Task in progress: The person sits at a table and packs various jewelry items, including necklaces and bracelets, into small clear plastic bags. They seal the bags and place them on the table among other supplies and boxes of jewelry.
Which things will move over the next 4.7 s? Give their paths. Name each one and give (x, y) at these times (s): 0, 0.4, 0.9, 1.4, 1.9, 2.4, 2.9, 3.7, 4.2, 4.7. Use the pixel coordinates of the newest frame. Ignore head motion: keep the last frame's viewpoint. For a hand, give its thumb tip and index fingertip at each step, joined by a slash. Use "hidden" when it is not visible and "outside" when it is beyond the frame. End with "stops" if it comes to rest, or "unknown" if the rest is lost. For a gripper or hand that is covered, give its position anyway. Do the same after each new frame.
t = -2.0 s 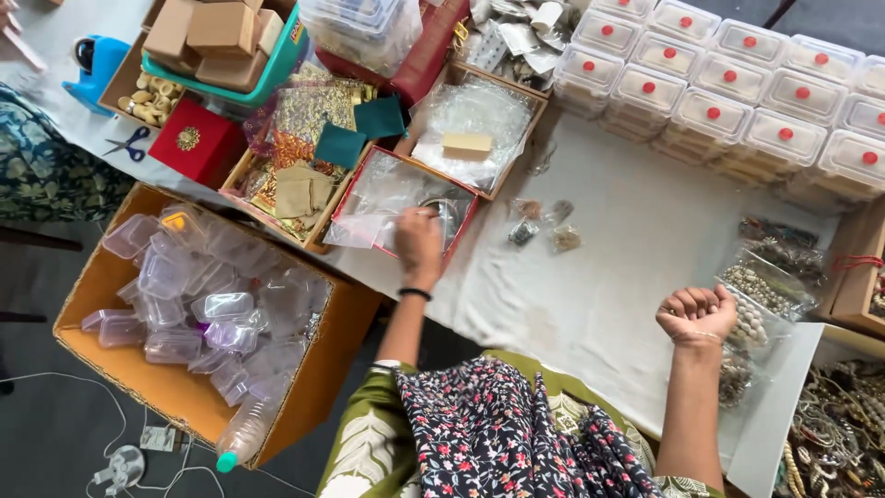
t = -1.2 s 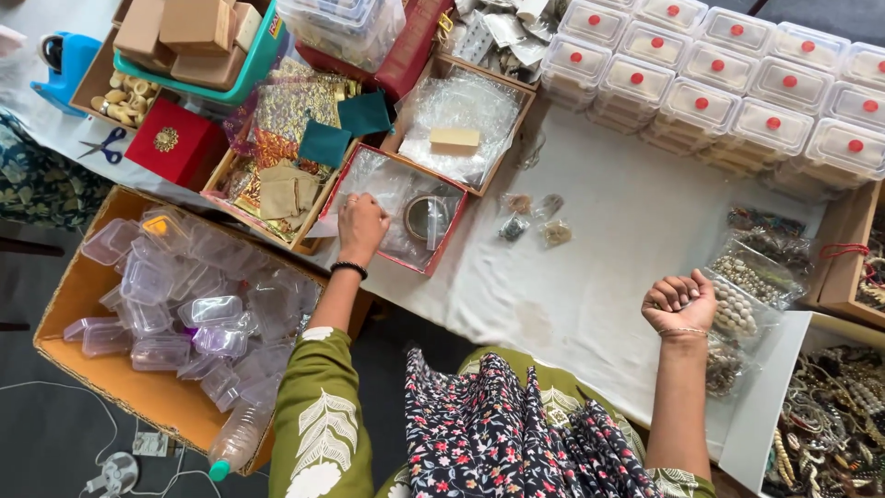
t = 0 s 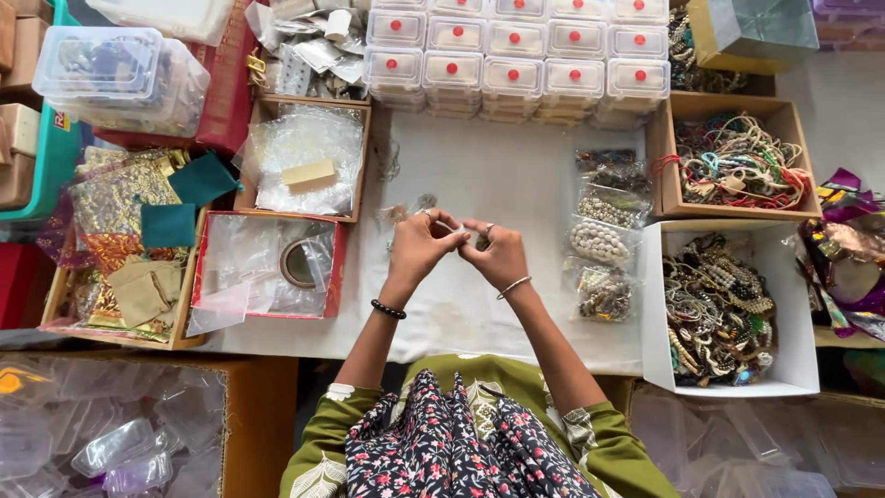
small clear plastic zip bag: (454, 230) (465, 227) (468, 240) (475, 240) (487, 241) (481, 238) (481, 238) (494, 255) (492, 279) (495, 277)
green beaded jewelry piece: (481, 241) (501, 232) (491, 238) (510, 225) (502, 231) (480, 238) (478, 242) (496, 262) (492, 278) (493, 280)
left hand: (464, 231)/(456, 227) (446, 219)/(449, 224) (475, 272)/(478, 222) (493, 256)/(482, 219) (508, 250)/(496, 217) (504, 244)/(488, 213) (501, 245)/(484, 214) (498, 253)/(481, 212) (469, 296)/(483, 285) (489, 270)/(490, 271)
right hand: (463, 240)/(467, 226) (471, 231)/(479, 242) (467, 241)/(478, 242) (522, 193)/(507, 191) (532, 192)/(510, 186) (483, 256)/(488, 238) (505, 229)/(507, 223) (500, 235)/(497, 233) (509, 306)/(507, 292) (505, 279)/(511, 269)

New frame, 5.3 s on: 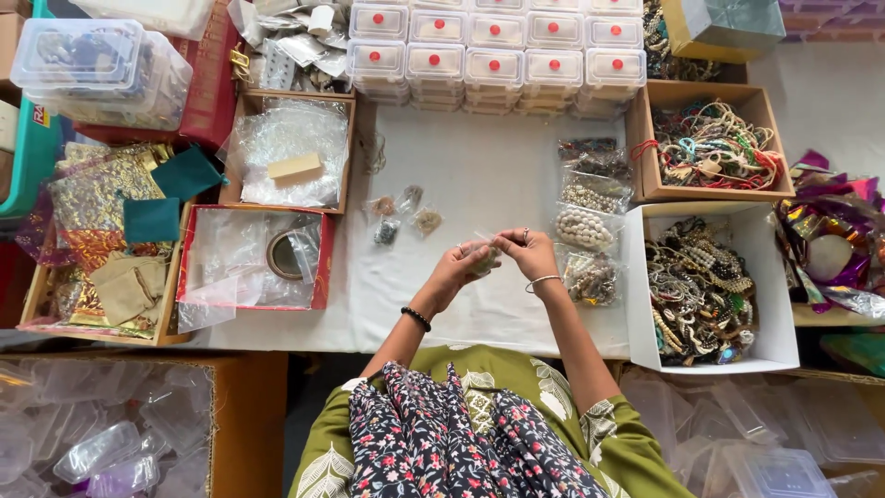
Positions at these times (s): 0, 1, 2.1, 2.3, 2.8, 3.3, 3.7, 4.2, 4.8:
small clear plastic zip bag: (484, 255) (488, 249) (399, 189) stops
green beaded jewelry piece: (483, 263) (490, 257) (397, 190) stops
red cord bracelet: (644, 147) (644, 147) (644, 147) (644, 147) (644, 147) (644, 147) (644, 147) (641, 129) (557, 171)
left hand: (476, 246)/(494, 245) (472, 258)/(468, 245) (424, 268)/(430, 263) (426, 275)/(432, 271) (420, 270)/(426, 266) (421, 279)/(428, 275) (416, 278)/(423, 275) (580, 141)/(591, 119) (530, 186)/(540, 185)
right hand: (497, 241)/(496, 238) (502, 235)/(500, 234) (672, 123)/(676, 100) (649, 128)/(653, 111) (756, 123)/(755, 110) (660, 126)/(659, 120) (684, 111)/(692, 107) (659, 106)/(650, 112) (598, 143)/(589, 150)

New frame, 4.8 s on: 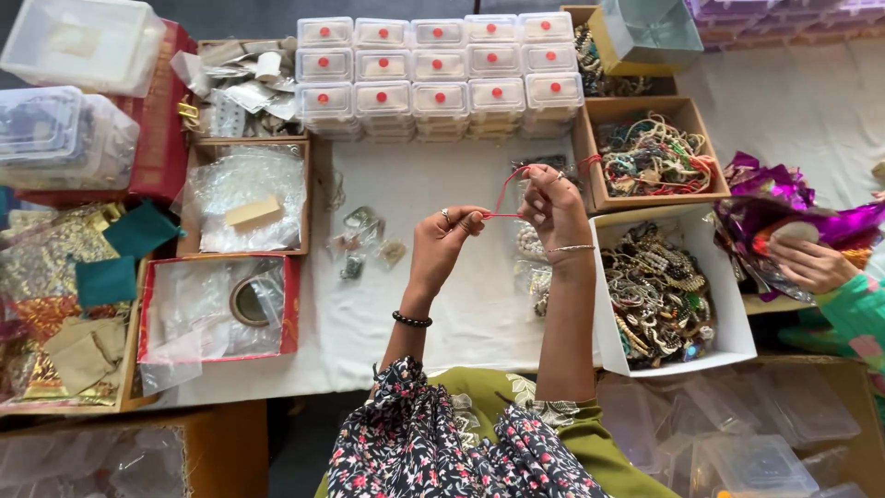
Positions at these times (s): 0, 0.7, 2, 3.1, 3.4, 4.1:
red cord bracelet: (503, 198) (487, 215) (471, 235) (458, 225) (449, 226) (421, 227)
left hand: (479, 214)/(490, 211) (491, 238)/(479, 197) (445, 214)/(475, 246) (452, 232)/(465, 229) (453, 234)/(459, 229) (417, 227)/(416, 223)
right hand: (537, 169)/(530, 176) (507, 204)/(486, 218) (482, 224)/(478, 213) (466, 223)/(465, 210) (452, 238)/(440, 220) (416, 229)/(429, 211)

